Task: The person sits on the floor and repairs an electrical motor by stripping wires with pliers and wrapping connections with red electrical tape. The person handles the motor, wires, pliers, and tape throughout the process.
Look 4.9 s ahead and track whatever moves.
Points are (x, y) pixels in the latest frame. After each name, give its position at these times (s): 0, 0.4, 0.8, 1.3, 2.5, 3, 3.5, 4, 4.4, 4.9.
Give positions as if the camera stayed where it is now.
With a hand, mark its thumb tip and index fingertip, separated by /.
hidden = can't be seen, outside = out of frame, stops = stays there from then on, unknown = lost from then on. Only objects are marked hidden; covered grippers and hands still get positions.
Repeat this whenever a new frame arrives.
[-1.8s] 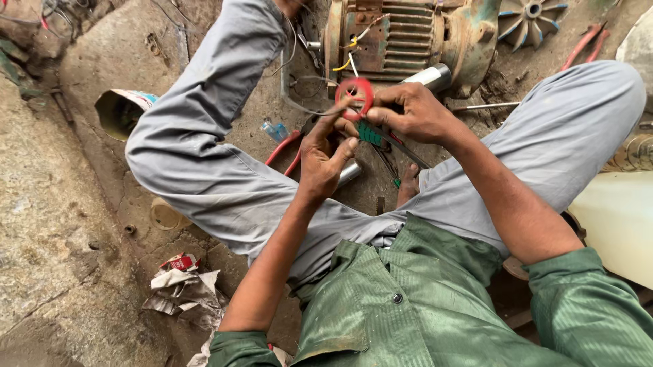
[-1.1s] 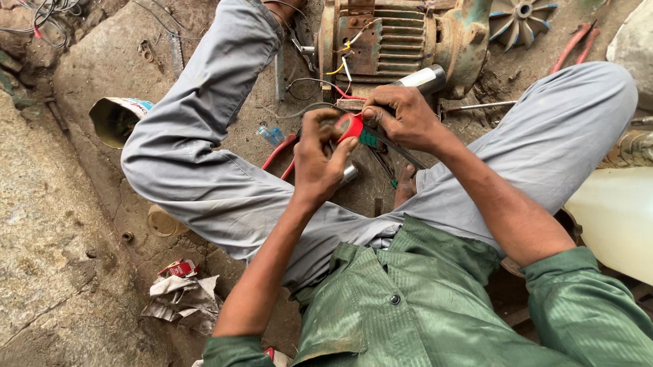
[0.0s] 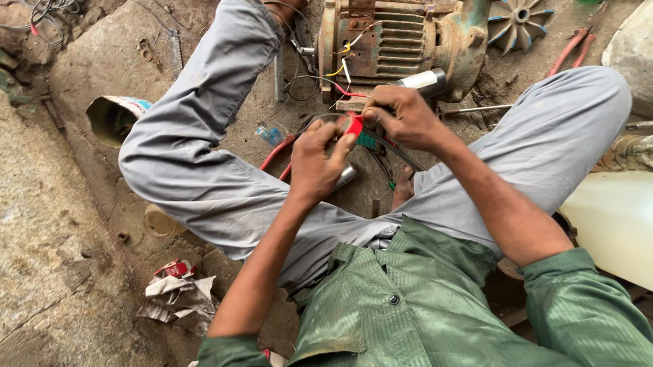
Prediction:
red electrical tape roll: (350, 126) (343, 98) (347, 99) (351, 134) (350, 119) (349, 84) (349, 87) (336, 78) (340, 84) (338, 86)
dark cable with red-taped wire ends: (365, 114) (359, 121) (357, 121) (363, 115) (360, 108) (361, 110) (359, 112) (353, 102) (352, 99) (353, 113)
left hand: (351, 137)/(345, 137) (335, 121)/(339, 107) (348, 130)/(340, 102) (345, 138)/(342, 144) (349, 127)/(342, 128) (340, 118)/(347, 112) (349, 120)/(343, 95) (327, 104)/(334, 78) (344, 124)/(334, 104) (322, 114)/(329, 89)
right hand: (366, 114)/(370, 118) (362, 116)/(359, 110) (366, 111)/(360, 117) (363, 113)/(361, 113) (362, 106)/(358, 104) (364, 109)/(365, 111) (366, 102)/(367, 117) (354, 105)/(351, 98) (361, 92)/(363, 109) (354, 113)/(348, 107)

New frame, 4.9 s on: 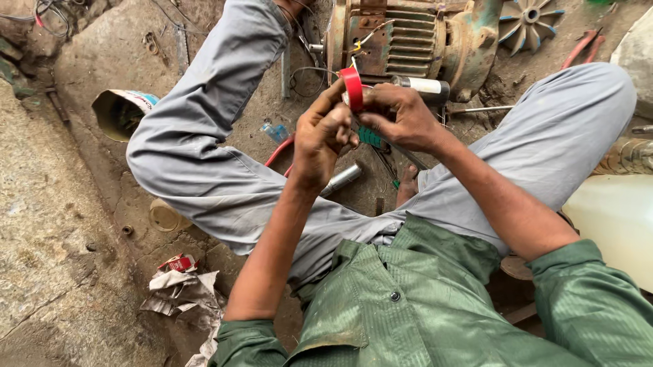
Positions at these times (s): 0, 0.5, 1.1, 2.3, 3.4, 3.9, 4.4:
red electrical tape roll: (351, 89) (359, 97) (362, 123) (355, 98) (372, 78) (367, 94) (369, 102)
dark cable with red-taped wire ends: (363, 114) (366, 122) (371, 110) (367, 116) (372, 109) (369, 106) (380, 110)
left hand: (335, 116)/(342, 91) (352, 123)/(348, 103) (363, 132)/(356, 134) (338, 117)/(347, 103) (367, 122)/(364, 105) (362, 113)/(361, 102) (370, 117)/(364, 114)
right hand: (364, 115)/(359, 108) (370, 118)/(362, 113) (373, 114)/(369, 108) (372, 116)/(367, 114) (378, 105)/(376, 102) (381, 109)/(376, 89) (380, 92)/(381, 90)

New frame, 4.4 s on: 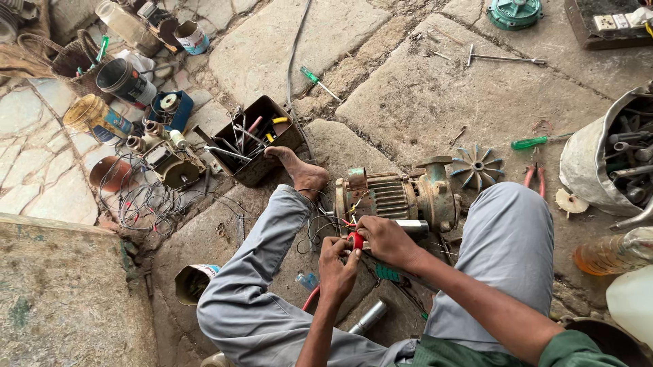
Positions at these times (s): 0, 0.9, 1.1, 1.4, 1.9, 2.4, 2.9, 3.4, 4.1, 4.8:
red electrical tape roll: (355, 241) hidden hidden hidden hidden hidden hidden hidden (334, 243) (340, 251)
dark cable with red-taped wire ends: (365, 245) (358, 233) (355, 238) (347, 242) (335, 246) (342, 248) (338, 248) (336, 242) (342, 241) (347, 254)
left hand: (358, 251)/(354, 250) (399, 282)/(396, 281) (369, 267)/(364, 266) (336, 246)/(344, 245) (329, 246)/(334, 243) (335, 249)/(339, 246) (323, 243)/(331, 242) (335, 253)/(333, 251) (340, 247)/(335, 250) (343, 263)/(342, 255)
right hand: (361, 231)/(362, 230) (357, 238)/(360, 241) (354, 242)/(356, 242) (351, 256)/(354, 251) (343, 254)/(343, 248) (348, 254)/(350, 250) (348, 252)/(347, 248) (349, 244)/(345, 238) (351, 237)/(339, 233) (349, 253)/(347, 241)

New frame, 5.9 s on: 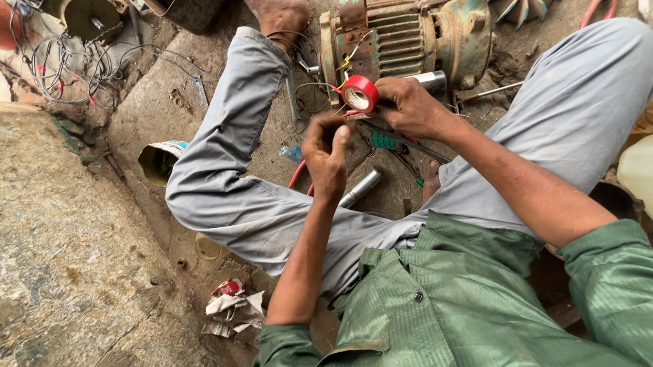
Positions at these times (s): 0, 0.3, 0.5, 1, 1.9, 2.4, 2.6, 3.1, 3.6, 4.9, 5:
red electrical tape roll: (358, 94) (366, 86) (362, 86) (362, 124) (351, 107) (347, 90) (351, 84) (354, 114) (346, 80) (353, 82) (356, 88)
left hand: (350, 126)/(341, 111) (355, 132)/(345, 96) (360, 128)/(352, 94) (364, 133)/(357, 139) (365, 125)/(353, 118) (347, 120)/(351, 116) (353, 129)/(334, 98) (351, 120)/(346, 127) (348, 129)/(332, 99) (352, 129)/(340, 93) (357, 128)/(347, 91)
right hand: (376, 110)/(365, 104) (371, 108)/(364, 96) (372, 109)/(365, 95) (369, 107)/(373, 105) (369, 106)/(376, 105) (362, 108)/(365, 105) (365, 98)/(366, 104) (361, 99)/(365, 101) (362, 98)/(359, 100) (366, 104)/(362, 107) (368, 108)/(366, 112)

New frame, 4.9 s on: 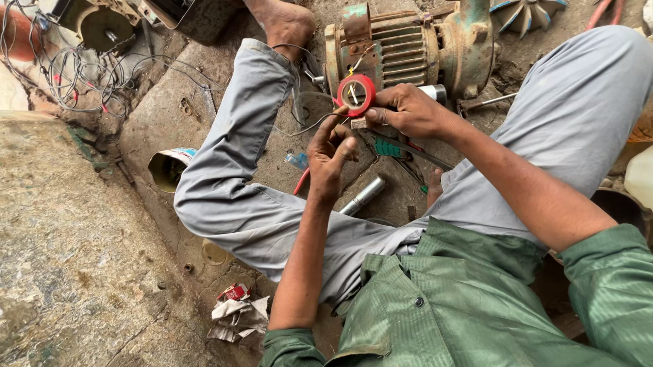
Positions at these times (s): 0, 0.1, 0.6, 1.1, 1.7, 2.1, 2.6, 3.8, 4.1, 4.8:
red electrical tape roll: (355, 95) (358, 101) (353, 122) (350, 106) (356, 106) (358, 104) (349, 131) (350, 102) (353, 121) (352, 109)
left hand: (354, 140)/(342, 106) (359, 139)/(348, 104) (343, 141)/(351, 129) (354, 137)/(345, 115) (348, 133)/(357, 108) (362, 136)/(349, 107) (340, 151)/(350, 139) (347, 141)/(340, 123) (361, 138)/(353, 138) (352, 139)/(341, 118)
right hand: (367, 116)/(364, 118) (369, 119)/(367, 123) (367, 121)/(362, 117) (370, 116)/(374, 124) (376, 120)/(370, 114) (370, 106)/(379, 120) (367, 124)/(364, 121) (362, 116)/(370, 119) (363, 118)/(370, 120) (359, 120)/(367, 124)

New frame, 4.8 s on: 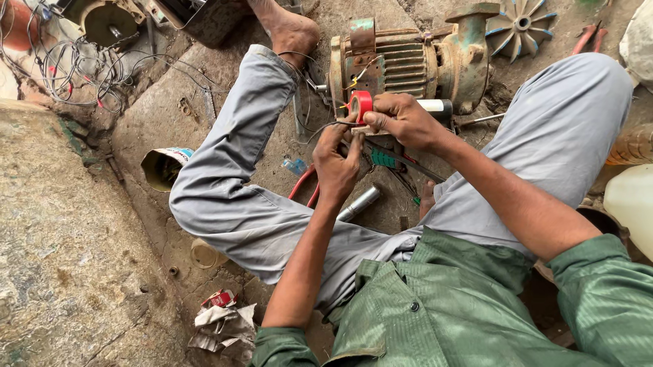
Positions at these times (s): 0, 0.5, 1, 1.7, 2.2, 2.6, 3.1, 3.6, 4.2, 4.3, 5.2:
red electrical tape roll: (360, 108) (365, 123) (361, 128) (357, 138) hidden hidden hidden hidden hidden hidden hidden
dark cable with red-taped wire ends: (360, 125) (360, 111) (356, 114) (357, 124) (359, 122) (348, 129) (342, 125) (353, 134) (371, 139) (376, 139) (361, 123)
left hand: (358, 137)/(349, 116) (367, 132)/(362, 127) (367, 134)/(356, 128) (365, 130)/(356, 129) (413, 184)/(406, 185) (339, 129)/(343, 122) (336, 128)/(340, 123) (350, 179)/(344, 170) (359, 143)/(364, 136) (357, 144)/(365, 136) (337, 122)/(330, 119)
right hand: (366, 119)/(372, 124) (373, 118)/(372, 110) (371, 127)/(369, 116) (364, 127)/(366, 124) (362, 117)/(363, 122) (352, 138)/(356, 135) (351, 131)/(344, 129) (365, 137)/(372, 104) (377, 148)/(374, 134) (385, 147)/(374, 134) (386, 125)/(389, 128)

